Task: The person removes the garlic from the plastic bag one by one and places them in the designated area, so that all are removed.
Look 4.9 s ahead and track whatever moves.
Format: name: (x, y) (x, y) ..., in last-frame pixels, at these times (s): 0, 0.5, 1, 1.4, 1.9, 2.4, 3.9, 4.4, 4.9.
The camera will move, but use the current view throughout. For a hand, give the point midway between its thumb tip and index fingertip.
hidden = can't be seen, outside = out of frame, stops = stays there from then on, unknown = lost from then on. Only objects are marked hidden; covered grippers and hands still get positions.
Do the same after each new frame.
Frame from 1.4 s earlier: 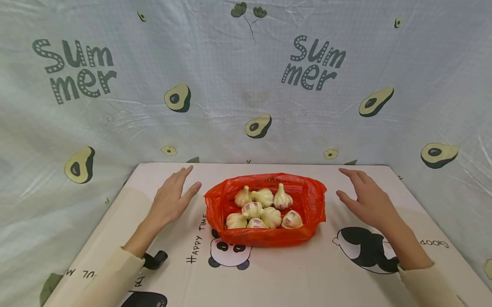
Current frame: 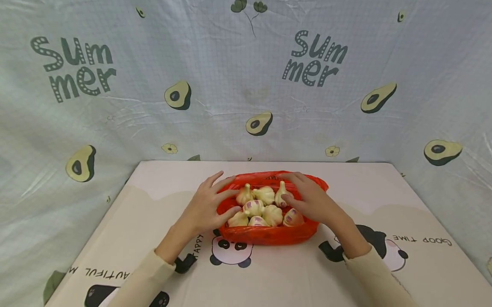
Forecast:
left hand: (235, 202) (231, 203) (227, 202) (227, 200) (231, 205) (236, 209) (225, 195) stops
right hand: (277, 188) (262, 195) (259, 204) (260, 211) (261, 212) (261, 214) (262, 210) stops

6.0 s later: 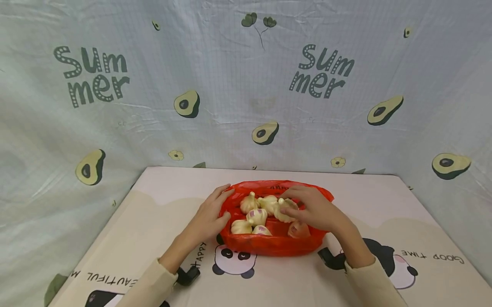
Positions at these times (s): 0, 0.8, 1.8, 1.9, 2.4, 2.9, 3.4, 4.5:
white garlic bulb: (286, 211) (289, 208) (296, 204) (297, 204) (300, 202) (304, 201) (308, 199) (319, 194)
right hand: (276, 208) (282, 202) (289, 198) (290, 198) (293, 197) (297, 195) (302, 194) (313, 189)

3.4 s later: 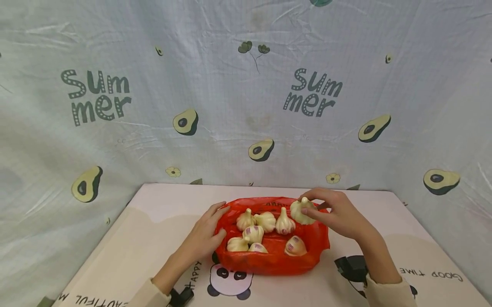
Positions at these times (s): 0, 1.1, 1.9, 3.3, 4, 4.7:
white garlic bulb: (304, 212) (314, 207) (320, 204) (327, 201) stops
right hand: (297, 207) (307, 203) (315, 199) (322, 196) stops

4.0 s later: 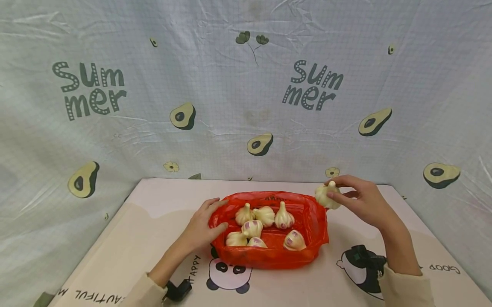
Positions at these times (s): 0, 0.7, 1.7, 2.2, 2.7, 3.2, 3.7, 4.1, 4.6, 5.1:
white garlic bulb: (328, 196) (329, 196) (331, 195) (334, 195) (336, 195) (336, 195) (339, 196) (341, 195) (345, 194) (347, 195)
right hand: (324, 190) (324, 190) (327, 189) (330, 188) (332, 188) (333, 188) (335, 189) (338, 188) (342, 187) (345, 187)

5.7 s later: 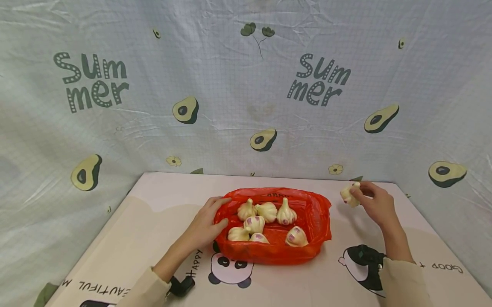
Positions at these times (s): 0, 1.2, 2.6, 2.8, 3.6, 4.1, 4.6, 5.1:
white garlic bulb: (351, 195) (348, 201) (342, 202) stops
right hand: (350, 187) (346, 193) (337, 199) (337, 199) (342, 189) (339, 181) (332, 179) (320, 181)

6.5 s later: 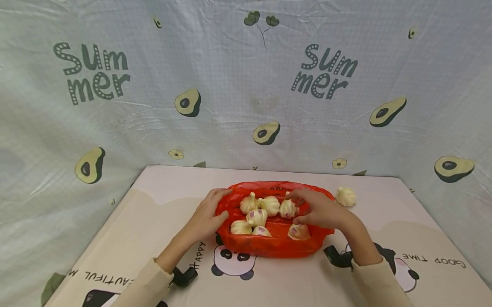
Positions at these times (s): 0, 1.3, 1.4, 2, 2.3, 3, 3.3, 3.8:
purple-streaked garlic bulb: (298, 231) (293, 227) (292, 225) (289, 213) (290, 210) (283, 228) stops
right hand: (287, 210) (285, 227) (285, 225) (286, 212) (289, 211) (278, 223) (280, 230) (280, 229)

